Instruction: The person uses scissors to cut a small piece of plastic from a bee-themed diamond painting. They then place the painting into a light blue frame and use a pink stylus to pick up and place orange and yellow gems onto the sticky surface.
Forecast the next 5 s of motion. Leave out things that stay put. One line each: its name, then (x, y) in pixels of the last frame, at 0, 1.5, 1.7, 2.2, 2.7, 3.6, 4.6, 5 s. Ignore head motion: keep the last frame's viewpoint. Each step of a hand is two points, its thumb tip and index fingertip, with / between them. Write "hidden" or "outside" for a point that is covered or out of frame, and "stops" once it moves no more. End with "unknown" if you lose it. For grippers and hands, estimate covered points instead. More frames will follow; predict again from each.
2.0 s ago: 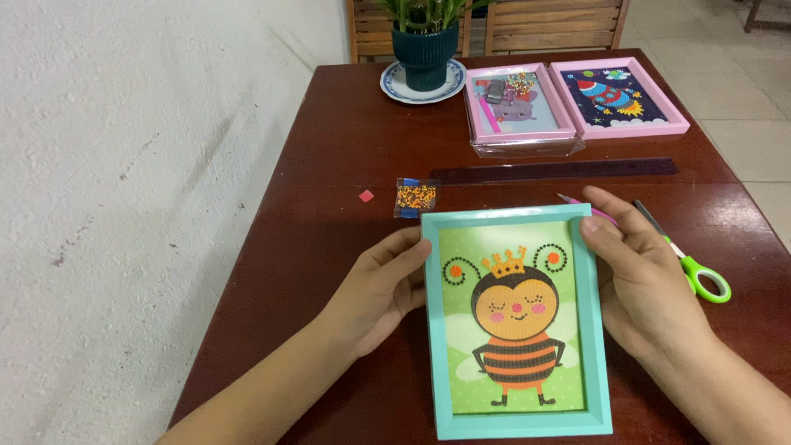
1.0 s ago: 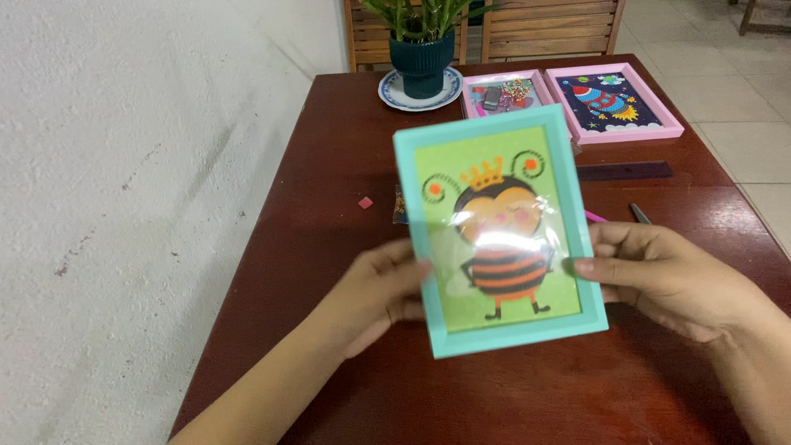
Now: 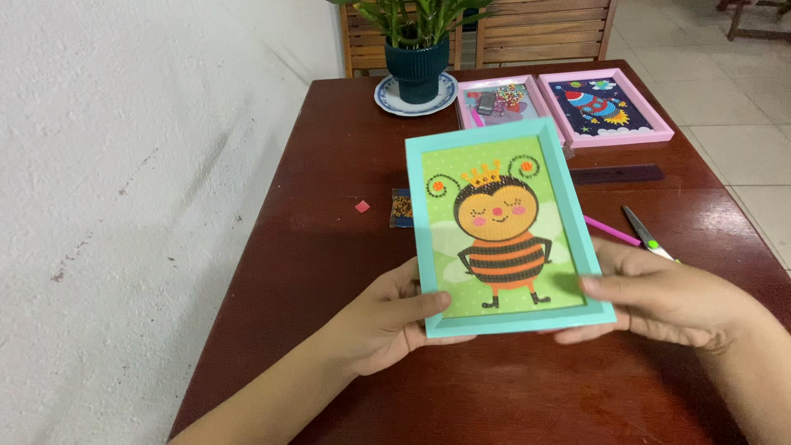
bee diamond painting in light blue frame: (504, 231) (528, 309) (510, 351) (517, 360) (507, 330) (514, 354) stops
pink stylus pen: (606, 229) (606, 229) (606, 229) (606, 229) (606, 229) (589, 205) (502, 178) (494, 184)
left hand: (445, 299)/(464, 257) (456, 289)/(475, 282) (425, 249)/(450, 263) (426, 253)/(459, 263) (425, 257)/(450, 255) (534, 412)/(546, 404) (472, 263)/(475, 264) (471, 264)/(475, 265)
right hand: (580, 286)/(537, 243) (580, 213)/(558, 221) (549, 241)/(527, 245) (542, 236)/(518, 260) (560, 229)/(537, 245) (593, 204)/(566, 177) (493, 186)/(493, 183) (480, 191)/(482, 190)

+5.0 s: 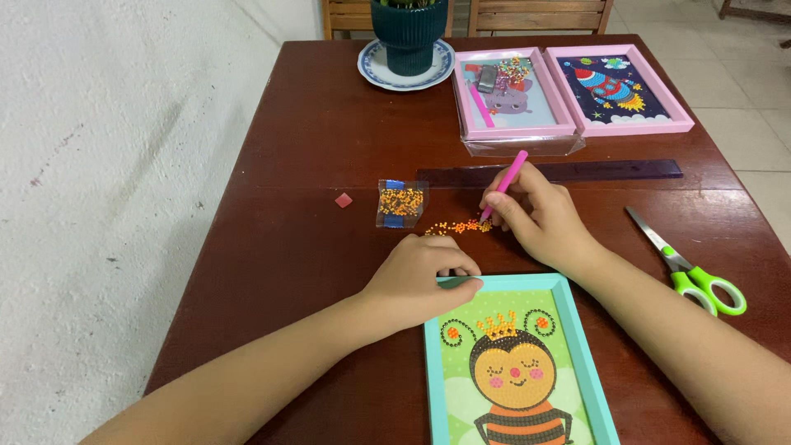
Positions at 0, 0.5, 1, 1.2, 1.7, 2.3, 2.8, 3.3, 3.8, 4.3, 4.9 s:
pink stylus pen: (504, 187) (508, 183) (570, 259) (579, 302) (565, 318) (560, 323) (559, 324) (558, 324) (583, 270) (522, 176) (509, 182)
right hand: (485, 193)/(486, 191) (492, 187)/(494, 186) (542, 271)/(555, 266) (548, 312)/(566, 303) (534, 329)/(551, 321) (529, 332)/(546, 325) (527, 332)/(545, 324) (529, 331)/(545, 325) (552, 276)/(571, 274) (498, 180)/(511, 174) (489, 188)/(502, 181)

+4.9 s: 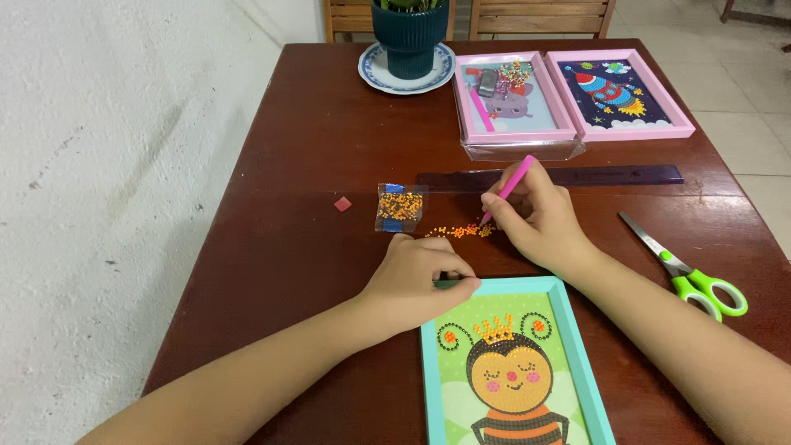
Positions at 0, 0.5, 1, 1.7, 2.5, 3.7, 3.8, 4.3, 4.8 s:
pink stylus pen: (507, 190) (516, 185) (572, 289) (554, 325) (547, 325) (521, 179) (512, 185) (503, 191) (544, 178)
left hand: (470, 277)/(474, 282) (472, 278)/(475, 282) (483, 286)/(479, 285) (479, 286)/(476, 293) (480, 286)/(475, 293) (477, 287)/(476, 279) (476, 284)/(477, 279) (476, 281)/(479, 283) (480, 281)/(482, 268)
right hand: (487, 195)/(500, 189) (499, 188)/(511, 181) (544, 295)/(564, 291) (521, 336)/(538, 329) (516, 334)/(534, 329) (499, 180)/(510, 173) (491, 190)/(505, 183) (483, 196)/(494, 190) (526, 178)/(542, 180)

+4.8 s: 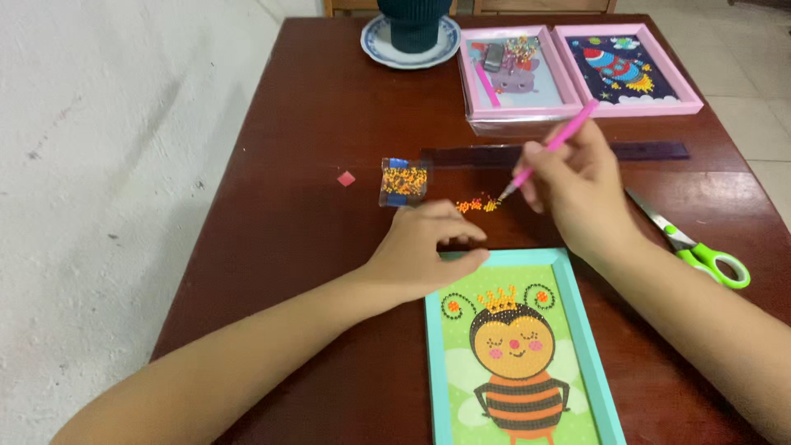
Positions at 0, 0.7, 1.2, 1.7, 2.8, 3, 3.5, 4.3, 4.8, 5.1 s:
pink stylus pen: (549, 150) (572, 301) (568, 300) (564, 301) (556, 302) (551, 303) (597, 205) (514, 170) stops
left hand: (483, 253)/(485, 241) (482, 254)/(481, 260) (478, 255)/(474, 268) (478, 255)/(475, 268) (477, 254)/(476, 266) (477, 255)/(474, 268) (482, 251)/(482, 262) (478, 250)/(484, 251) stops
right hand: (530, 150)/(546, 152) (538, 308)/(558, 300) (534, 306)/(552, 301) (532, 307)/(549, 300) (529, 310)/(543, 304) (527, 312)/(538, 306) (579, 196)/(594, 205) (492, 176)/(501, 169) stops

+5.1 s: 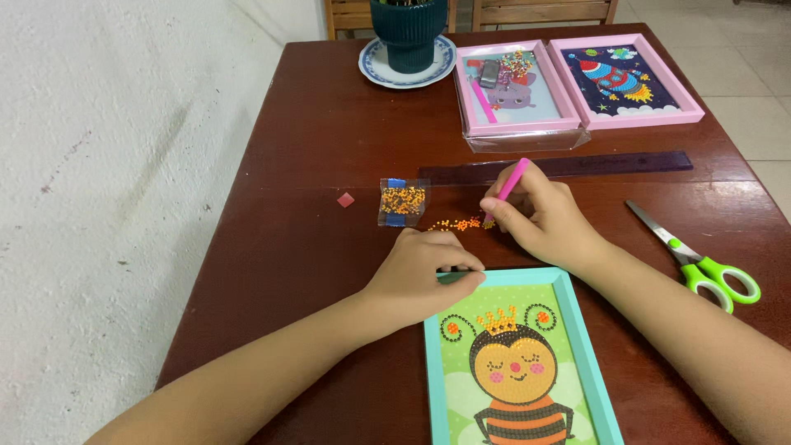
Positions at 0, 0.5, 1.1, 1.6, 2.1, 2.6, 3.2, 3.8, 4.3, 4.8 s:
bee diamond painting in light blue frame: (519, 381) (520, 386) (524, 385) (522, 386) (522, 385) (521, 383) (522, 387) (524, 366) stops
pink stylus pen: (506, 190) (536, 164) (594, 254) (593, 257) (595, 259) (586, 287) (564, 313) (576, 284) (581, 268) (594, 220)
left hand: (475, 274)/(481, 275) (476, 274)/(481, 276) (483, 277)/(484, 284) (482, 277)/(483, 286) (483, 277)/(483, 287) (483, 277)/(484, 284) (480, 278)/(485, 276) (468, 256)/(475, 257) (462, 260)/(467, 251) (497, 302)/(500, 282)
right hand: (485, 199)/(493, 193) (520, 168)/(530, 164) (579, 255)/(587, 252) (578, 258)/(587, 258) (581, 257)/(589, 257) (561, 297)/(576, 291) (526, 319)/(537, 317) (545, 290)/(554, 281) (557, 270)/(568, 264) (569, 219)/(584, 218)

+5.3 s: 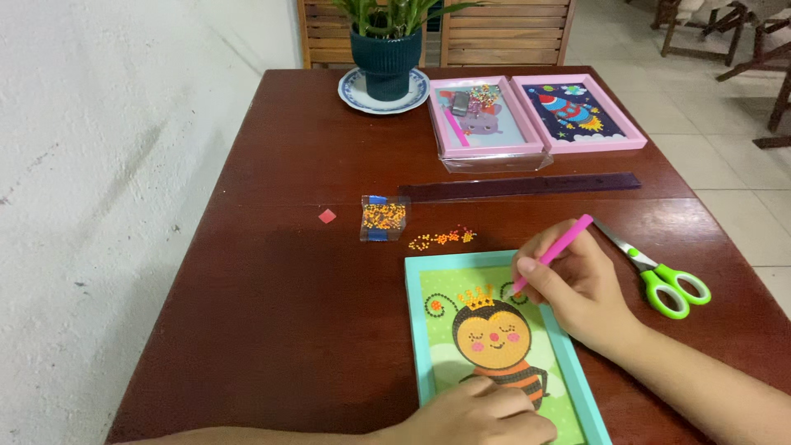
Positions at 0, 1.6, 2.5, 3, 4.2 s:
pink stylus pen: (551, 253) (551, 268) (534, 289) (533, 287) (495, 201)
left hand: (533, 441)/(532, 439) outside outside outside outside
right hand: (524, 263)/(541, 260) (524, 272)/(540, 275) (505, 292)/(519, 297) (505, 291)/(518, 297) (483, 198)/(490, 205)

